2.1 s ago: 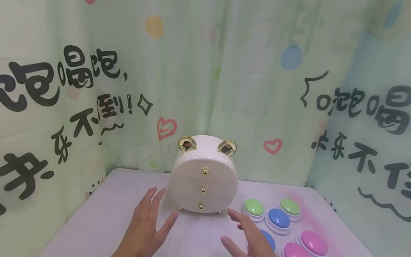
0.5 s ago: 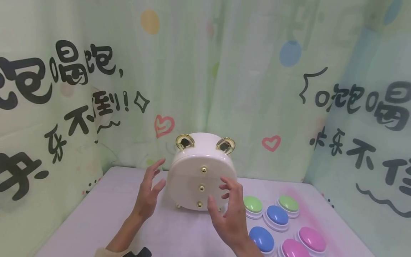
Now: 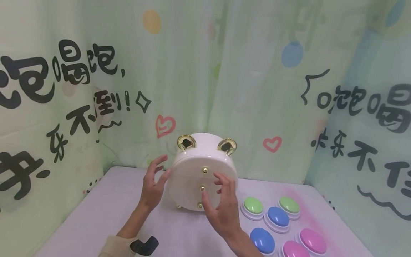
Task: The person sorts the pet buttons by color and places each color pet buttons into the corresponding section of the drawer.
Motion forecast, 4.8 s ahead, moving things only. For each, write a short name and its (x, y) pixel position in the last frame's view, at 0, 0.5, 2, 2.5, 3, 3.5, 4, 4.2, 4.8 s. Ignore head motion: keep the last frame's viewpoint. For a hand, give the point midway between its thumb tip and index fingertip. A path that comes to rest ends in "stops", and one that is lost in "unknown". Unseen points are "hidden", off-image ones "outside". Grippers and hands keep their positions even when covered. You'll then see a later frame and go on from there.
white top drawer with gold knob: (204, 168) (204, 168) (204, 167) (204, 169) (205, 174) (205, 178) stops
left hand: (174, 162) (179, 157) (183, 160) stops
right hand: (214, 181) (210, 177) (210, 171) (211, 174) (212, 182) (212, 189) (211, 196) (210, 197) (215, 192)

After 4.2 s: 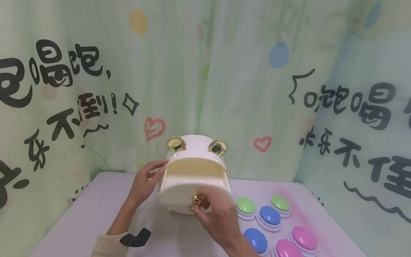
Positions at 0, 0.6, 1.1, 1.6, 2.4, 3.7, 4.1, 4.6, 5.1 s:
right hand: (202, 199) (205, 195) (233, 173) (252, 162) (257, 168) (249, 191) (247, 199) (248, 203) (247, 204)

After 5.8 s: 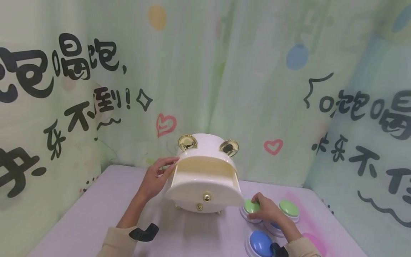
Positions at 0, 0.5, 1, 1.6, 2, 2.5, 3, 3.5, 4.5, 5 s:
green pet button with white base: (252, 209) (252, 209) (252, 201) (253, 195) (256, 192) (258, 185) (257, 180) (254, 176) (240, 171) (234, 169)
right hand: (255, 207) (255, 207) (255, 199) (259, 192) (263, 189) (265, 183) (265, 179) (262, 177) (249, 173) (243, 170)

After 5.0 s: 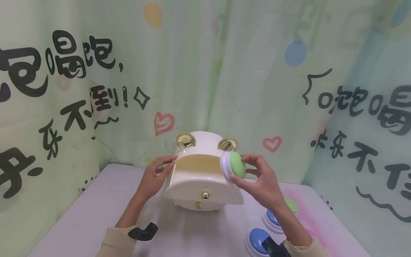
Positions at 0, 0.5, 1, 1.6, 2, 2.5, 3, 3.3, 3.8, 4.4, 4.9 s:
green pet button with white base: (233, 167) (227, 169) (225, 171) (221, 178) stops
right hand: (242, 168) (234, 169) (233, 170) (235, 171) (238, 171) (247, 169) (253, 171) (257, 172) (266, 175) (273, 178) (281, 180)

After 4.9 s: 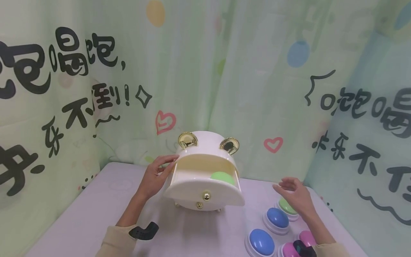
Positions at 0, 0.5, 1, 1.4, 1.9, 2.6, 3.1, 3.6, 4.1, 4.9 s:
green pet button with white base: (287, 207) (287, 207) (287, 207) (287, 207) (287, 207) (289, 206) (289, 206) (289, 206) (292, 204) (294, 198)
right hand: (282, 181) (289, 186) (293, 190) (294, 195) (293, 200) (291, 201) (291, 202) (291, 202) (296, 198) (301, 193)

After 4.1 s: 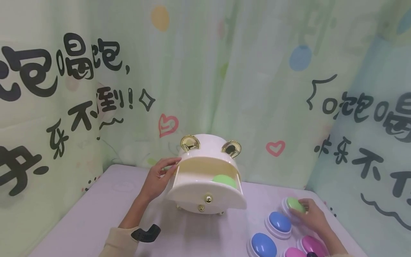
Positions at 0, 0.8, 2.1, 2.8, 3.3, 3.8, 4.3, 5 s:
green pet button with white base: (294, 207) (296, 201) (291, 188) (287, 184) (282, 182) (272, 180) (261, 177) (248, 173)
right hand: (299, 202) (303, 197) (300, 187) (296, 185) (290, 185) (281, 185) (270, 181) (257, 177)

